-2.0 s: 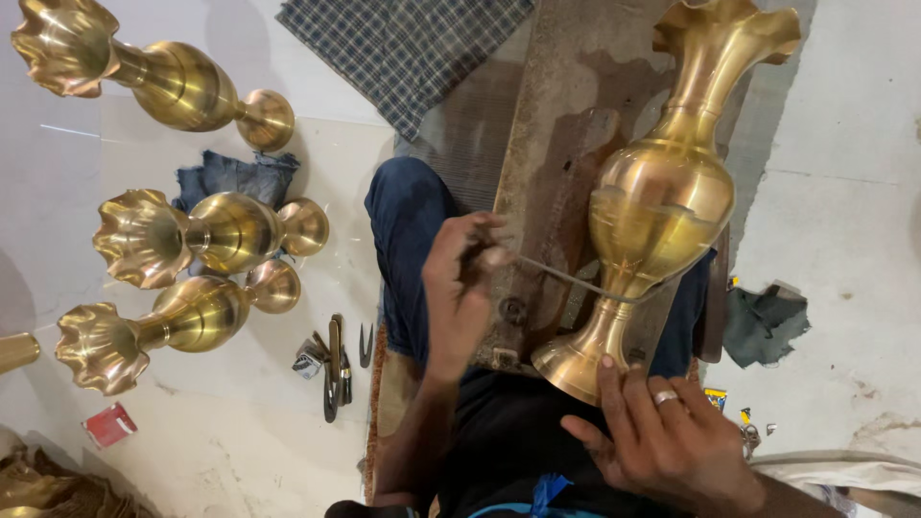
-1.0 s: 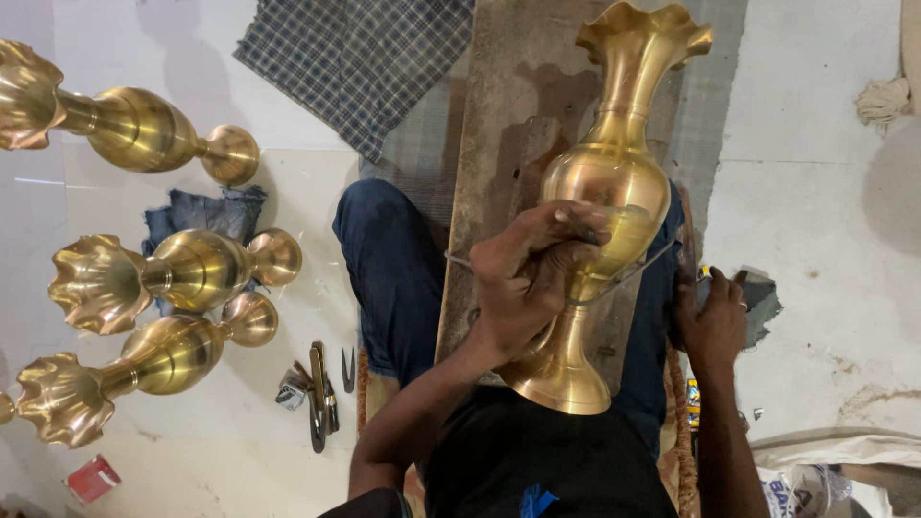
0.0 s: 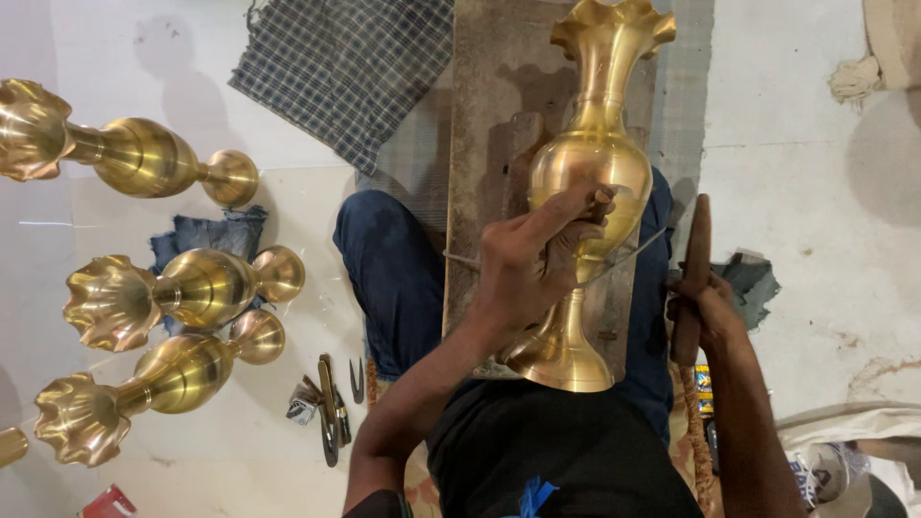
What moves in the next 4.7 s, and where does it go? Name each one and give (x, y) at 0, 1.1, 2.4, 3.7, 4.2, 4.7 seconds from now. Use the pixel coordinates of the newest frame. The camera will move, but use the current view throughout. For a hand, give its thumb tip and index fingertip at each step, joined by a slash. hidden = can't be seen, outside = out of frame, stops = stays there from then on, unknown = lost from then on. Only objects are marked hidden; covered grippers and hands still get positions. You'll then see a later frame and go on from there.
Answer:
wooden mallet stick: (692, 281) (718, 192) (783, 193) (745, 276) (894, 424) hidden
small metal chisel: (600, 197) hidden (649, 211) (518, 191) hidden hidden
left hand: (584, 239)/(597, 180) (576, 256)/(608, 193) (617, 239)/(645, 197) (532, 218)/(537, 200) (364, 324)/(354, 309) (327, 326)/(315, 319)
right hand: (661, 267)/(666, 256) (793, 259)/(787, 224) (742, 248)/(766, 236) (627, 296)/(646, 290) (822, 389)/(871, 362) outside

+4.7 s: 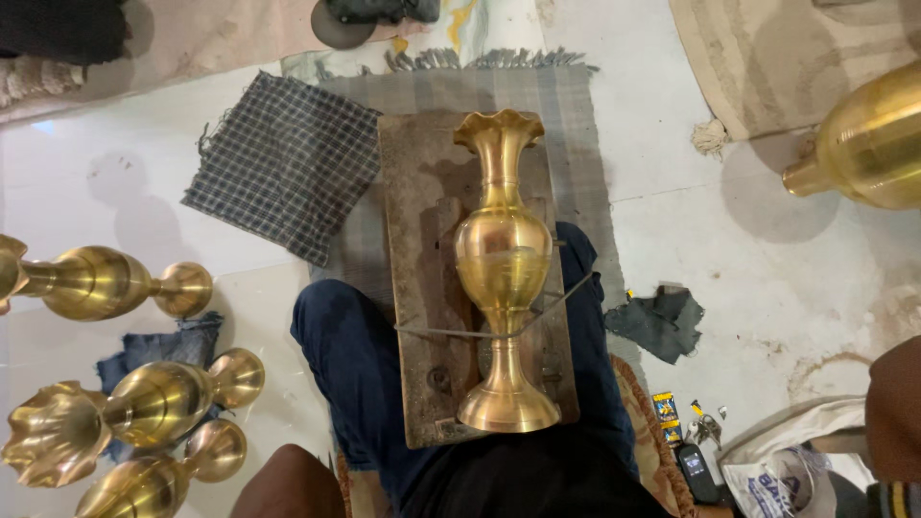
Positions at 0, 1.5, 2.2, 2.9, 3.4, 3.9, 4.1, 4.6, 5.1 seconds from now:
wooden mallet stick: hidden (638, 360) (586, 226) (593, 193) (571, 220) (548, 271) (549, 269) (557, 212) (527, 236)
small metal chisel: hidden (484, 258) (498, 261) (522, 259) (520, 270) (511, 270) (507, 270) (497, 270) hidden
left hand: (290, 422)/(278, 417) (494, 282)/(483, 244) (493, 274)/(496, 245) (517, 301)/(509, 256) (506, 302)/(511, 262) (501, 317)/(504, 279) (496, 310)/(507, 275) (490, 282)/(492, 257) (500, 290)/(498, 267)
right hand: (837, 471)/(874, 445) (558, 373)/(566, 361) (622, 290)/(635, 253) (651, 283)/(670, 252) (649, 269)/(649, 239) (653, 291)/(645, 256) (668, 295)/(665, 258) (653, 279)/(647, 246) (670, 273)/(664, 240)

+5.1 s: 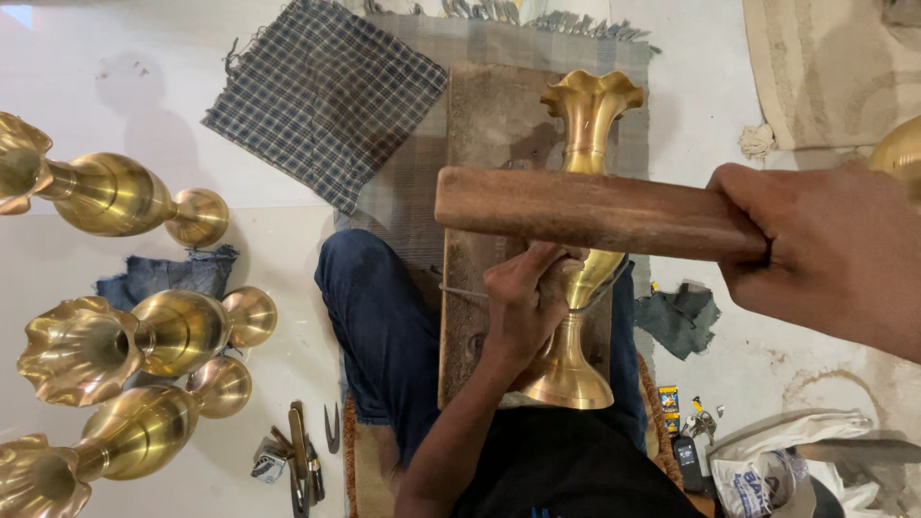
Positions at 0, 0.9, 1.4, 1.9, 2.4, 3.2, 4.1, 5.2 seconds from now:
wooden mallet stick: (602, 213) (622, 258) (621, 276) (661, 232) (679, 201) (625, 232) (598, 254) (543, 225)
left hand: (561, 265)/(569, 241) (553, 280)/(564, 262) (557, 295)/(564, 275) (554, 251)/(571, 223) (556, 263)/(580, 233) (549, 272)/(573, 247) (556, 277)/(553, 254) (547, 245)/(551, 235)
right hand: (756, 271)/(757, 237) (741, 297)/(734, 258) (746, 310)/(739, 272) (690, 307)/(713, 273) (716, 282)/(737, 257) (739, 272)/(746, 241) (735, 292)/(739, 254) (664, 226)/(661, 185)

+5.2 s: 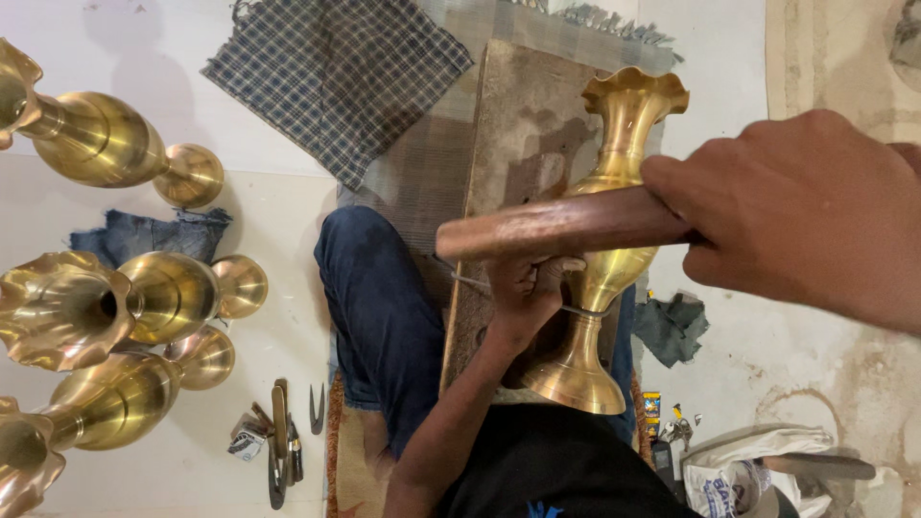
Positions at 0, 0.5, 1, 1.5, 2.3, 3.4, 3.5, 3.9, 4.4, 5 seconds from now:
brass vase with ruffled rim: (612, 253) (612, 253) (612, 253) (612, 253) (612, 253) (612, 253) (612, 253) (602, 224) (607, 210) (526, 204)
wooden mallet stick: (573, 224) (573, 221) (601, 228) (581, 195) (685, 289) (689, 313) (685, 325) (657, 311) (659, 268) (636, 256)
small metal chisel: hidden hidden hidden hidden (454, 298) (525, 420) (523, 415) hidden hidden hidden
thin gray cord: (581, 312) (581, 312) (581, 312) (581, 312) (560, 305) (542, 389) (545, 394) (553, 362) (561, 326) (531, 312)
left hand: (566, 245)/(575, 235) (567, 253)/(575, 240) (563, 279)/(570, 246) (568, 254)/(577, 249) (458, 303)/(466, 304) (530, 429)/(531, 394) (522, 434)/(524, 404) (580, 324)/(546, 281) (555, 325)/(529, 283) (505, 314)/(499, 262)
right hand: (700, 239)/(702, 198) (721, 262)/(730, 229) (749, 286)/(746, 247) (736, 264)/(732, 229) (635, 326)/(643, 323) (599, 378)/(613, 376) (592, 396)/(610, 387) (594, 356)/(604, 348) (601, 330)/(611, 317) (586, 306)/(591, 293)

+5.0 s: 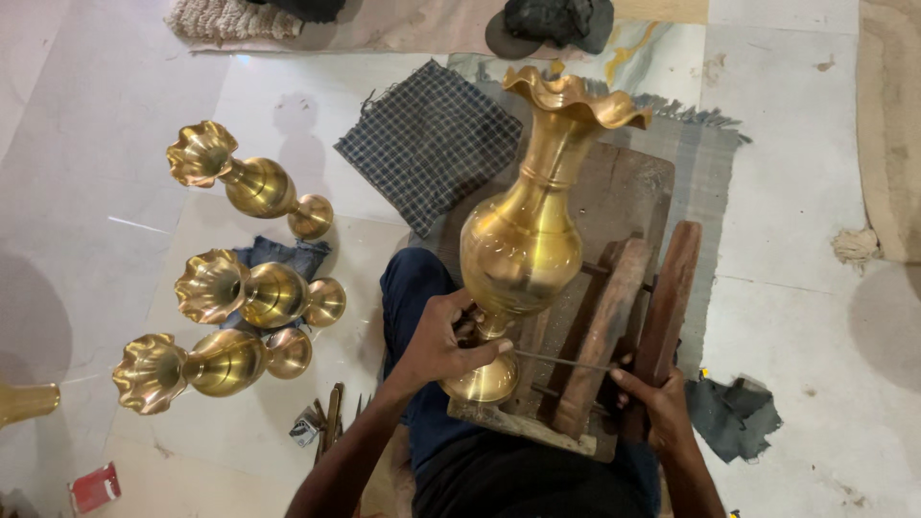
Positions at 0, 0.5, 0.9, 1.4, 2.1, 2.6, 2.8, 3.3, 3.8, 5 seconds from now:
brass vase with ruffled rim: (521, 250) (391, 199) (340, 167) (319, 167) (331, 175) stops
brass vase with ruffled rim: (259, 187) (259, 187) (259, 187) (259, 187) (247, 178) (214, 155) (491, 204) (603, 273) (610, 286) (610, 286)
wooden mallet stick: (663, 319) (686, 315) (703, 315) (705, 297) (674, 306) (663, 324) (689, 346) (515, 402) (600, 262) (678, 367)
thin gray cord: (554, 360) (551, 354) (561, 362) (580, 372) (548, 348) (544, 345) (577, 368) (631, 443) (575, 336) (562, 346)
left hand: (505, 343)/(507, 299) (427, 208)/(385, 175) (357, 148)/(334, 136) (336, 164)/(326, 155) (216, 117)/(128, 155) (326, 226)/(303, 224) (530, 317)/(519, 323) (599, 352)/(610, 344) (539, 323)/(548, 304) (539, 373)/(552, 336)
right hand: (608, 361)/(618, 351) (617, 359)/(631, 346) (626, 353)/(634, 332) (637, 352)/(648, 328) (633, 346)/(630, 337) (615, 359)/(620, 343) (626, 381)/(631, 368) (529, 466)/(536, 448) (591, 365)/(608, 328) (607, 426)/(625, 422)

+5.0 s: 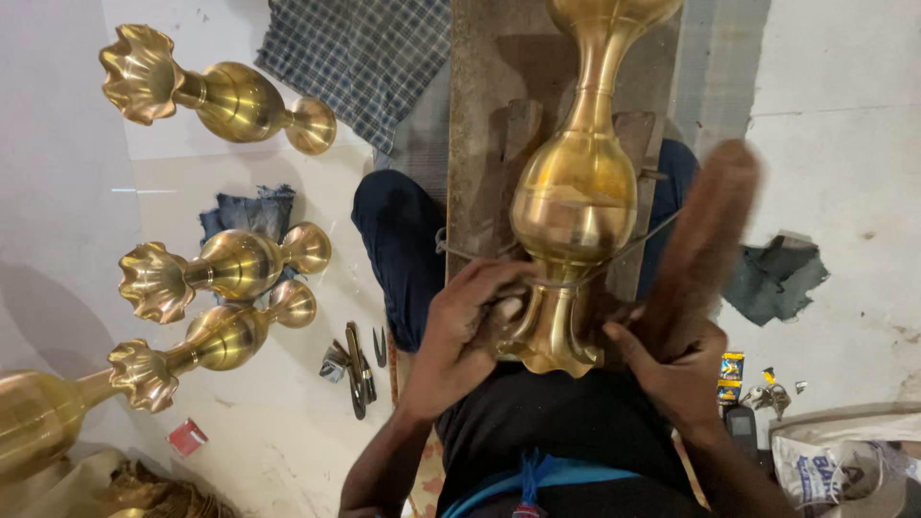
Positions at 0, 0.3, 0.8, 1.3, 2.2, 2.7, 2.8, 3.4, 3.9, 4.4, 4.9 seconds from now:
wooden mallet stick: (696, 253) (779, 367) (676, 298) (729, 267) (604, 271) (614, 244) (599, 276) (640, 255) (638, 261) (636, 226) (664, 229)
small metal chisel: hidden (599, 272) (612, 288) (620, 286) (607, 285) (600, 284) (602, 284) (613, 284) (606, 287) (591, 286) (594, 289)
left hand: (518, 307)/(527, 262) (592, 303)/(600, 260) (564, 345)/(602, 274) (589, 342)/(615, 272) (580, 354)/(599, 274) (550, 345)/(588, 275) (551, 348)/(586, 286) (564, 337)/(604, 270) (551, 348)/(595, 286) (550, 349)/(575, 277) (539, 333)/(586, 280)
right hand: (614, 333)/(636, 324) (631, 334)/(655, 329) (660, 331)/(682, 319) (703, 349)/(708, 325) (674, 314)/(669, 286) (661, 318)/(657, 294) (662, 316)/(670, 292) (677, 318)/(677, 295) (680, 325)/(694, 295) (675, 316)/(676, 283) (683, 307)/(682, 283)

